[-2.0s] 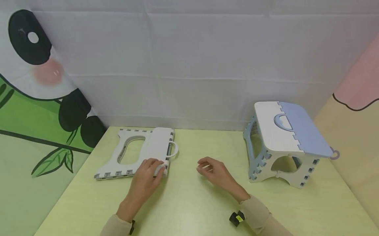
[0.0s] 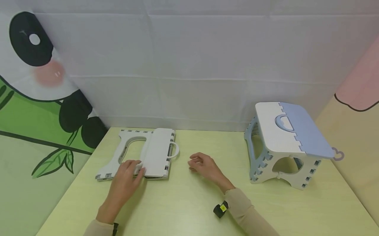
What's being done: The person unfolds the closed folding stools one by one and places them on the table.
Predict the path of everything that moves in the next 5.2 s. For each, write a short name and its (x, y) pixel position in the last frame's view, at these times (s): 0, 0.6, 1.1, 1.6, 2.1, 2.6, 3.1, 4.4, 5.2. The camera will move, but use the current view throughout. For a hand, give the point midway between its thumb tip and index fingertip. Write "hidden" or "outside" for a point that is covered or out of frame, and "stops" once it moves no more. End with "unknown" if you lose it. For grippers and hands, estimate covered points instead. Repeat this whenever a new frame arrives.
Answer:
left hand: (138, 165) (133, 166) (128, 166) (125, 167) (122, 168) (123, 169) (125, 169) (130, 169) (132, 170)
right hand: (184, 160) (181, 157) (177, 156) (175, 155) (173, 153) stops

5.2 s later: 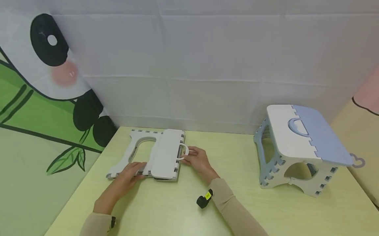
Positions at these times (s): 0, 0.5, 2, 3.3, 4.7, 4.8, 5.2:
white folding stool: (153, 155) (155, 155) (165, 154) (173, 153) (184, 151) (185, 151) (189, 149)
left hand: (140, 170) (141, 170) (151, 171) (160, 171) (168, 170) (169, 170) (173, 169)
right hand: (179, 153) (181, 152) (191, 150) (200, 146) (208, 141) (209, 140) (212, 139)

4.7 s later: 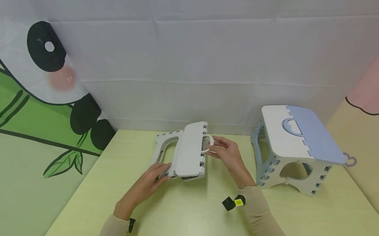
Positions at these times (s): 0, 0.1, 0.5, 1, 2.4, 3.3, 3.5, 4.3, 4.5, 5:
white folding stool: (181, 152) (182, 152) (185, 151) (190, 150) (197, 148) (201, 146) (202, 146) (207, 145) (208, 144) (210, 144)
left hand: (165, 171) (166, 171) (170, 171) (175, 171) (181, 172) (185, 171) (186, 172) (193, 172) (194, 172) (197, 172)
right hand: (204, 142) (205, 142) (208, 140) (212, 138) (217, 133) (220, 130) (220, 129) (223, 125) (223, 124) (223, 121)

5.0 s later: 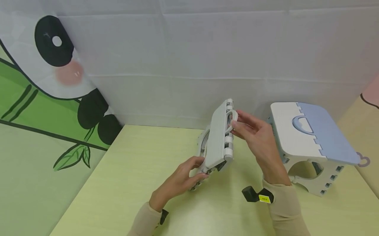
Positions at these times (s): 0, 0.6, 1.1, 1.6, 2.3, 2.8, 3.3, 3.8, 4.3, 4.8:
left hand: (201, 169) (204, 168) (205, 167) stops
right hand: (229, 117) (227, 115) (226, 113) (223, 112) (219, 111) (217, 110) (215, 110) (213, 113) (216, 118) (218, 127)

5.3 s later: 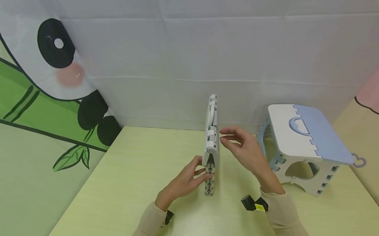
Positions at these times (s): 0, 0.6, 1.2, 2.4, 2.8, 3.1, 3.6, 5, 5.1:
right hand: (215, 136) (215, 144) (215, 151) (209, 165) (208, 168) stops

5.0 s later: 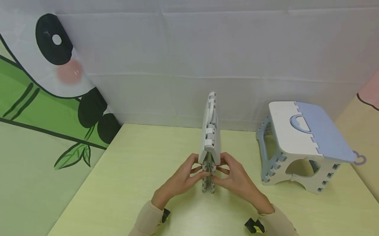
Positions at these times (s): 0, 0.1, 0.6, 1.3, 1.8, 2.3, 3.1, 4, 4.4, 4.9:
left hand: (202, 166) (202, 166) (200, 166) (198, 166) (197, 165) (195, 165) (192, 165) (190, 164) stops
right hand: (208, 168) (208, 168) (209, 168) (213, 168) (215, 167) (217, 167) (219, 168) (221, 166) stops

